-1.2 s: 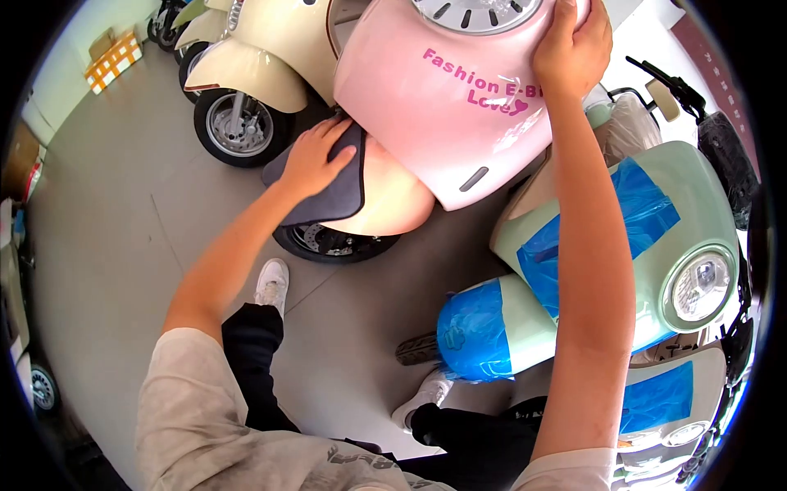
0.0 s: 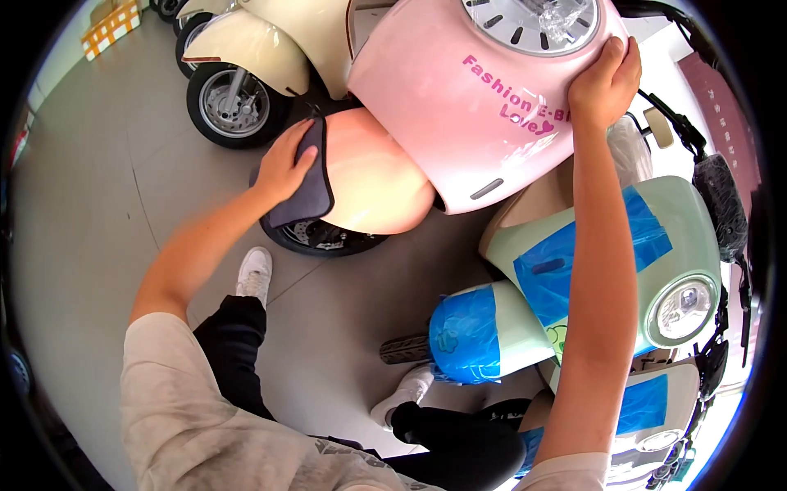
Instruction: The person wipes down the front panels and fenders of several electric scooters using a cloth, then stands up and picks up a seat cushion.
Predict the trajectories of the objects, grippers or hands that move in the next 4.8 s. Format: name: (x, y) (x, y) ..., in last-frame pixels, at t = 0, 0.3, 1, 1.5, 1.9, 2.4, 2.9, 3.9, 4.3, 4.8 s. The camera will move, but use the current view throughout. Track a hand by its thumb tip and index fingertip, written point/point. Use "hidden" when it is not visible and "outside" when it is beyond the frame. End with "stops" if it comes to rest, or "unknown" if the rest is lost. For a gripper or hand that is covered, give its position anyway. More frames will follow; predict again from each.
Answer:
gray and yellow cleaning cloth: (303, 184) (318, 169) (377, 198) (358, 208) (315, 165) (304, 162) (304, 179) (270, 381) (302, 382) (302, 348)
left hand: (315, 149)/(311, 122) (358, 211)/(361, 155) (419, 231)/(429, 206) (405, 220)/(417, 201) (348, 184)/(348, 131) (344, 115)/(339, 110) (317, 141)/(313, 117) (296, 348)/(278, 337) (328, 359)/(307, 354) (313, 328)/(296, 336)
right hand: (617, 41)/(630, 38) (617, 42)/(629, 37) (617, 44)/(629, 38) (618, 44)/(628, 37) (619, 44)/(632, 41) (615, 42)/(631, 40) (613, 42)/(632, 41) (312, 437)/(313, 423) (324, 440)/(311, 430) (314, 459)/(310, 430)

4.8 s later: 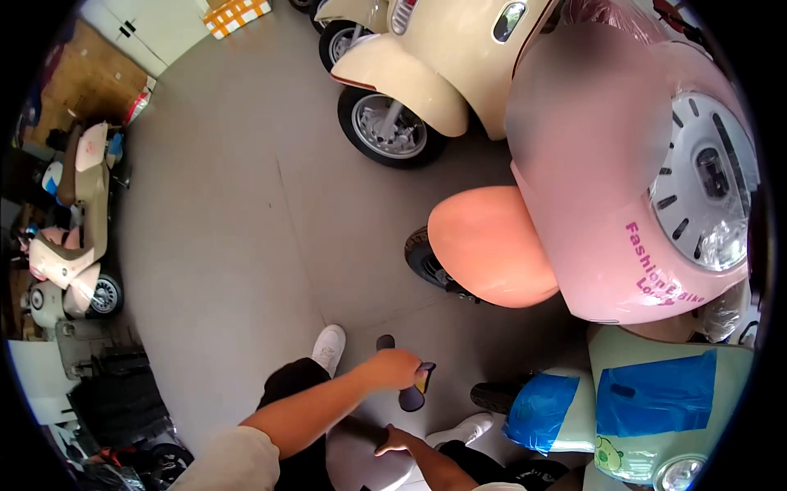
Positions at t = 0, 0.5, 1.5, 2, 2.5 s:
gray and yellow cleaning cloth: (412, 385) (283, 402) (146, 292) (162, 299) (164, 281)
brown seat cushion: (366, 457) (358, 432) (266, 254) (277, 226) (301, 221)
left hand: (427, 375)/(410, 372) (272, 387)/(277, 398) (131, 263)/(141, 288) (154, 279)/(157, 297) (154, 266)/(158, 283)
right hand: (376, 455)/(384, 430) (371, 426)/(388, 399) (272, 272)/(312, 250) (289, 225)/(323, 214) (323, 205)/(349, 200)

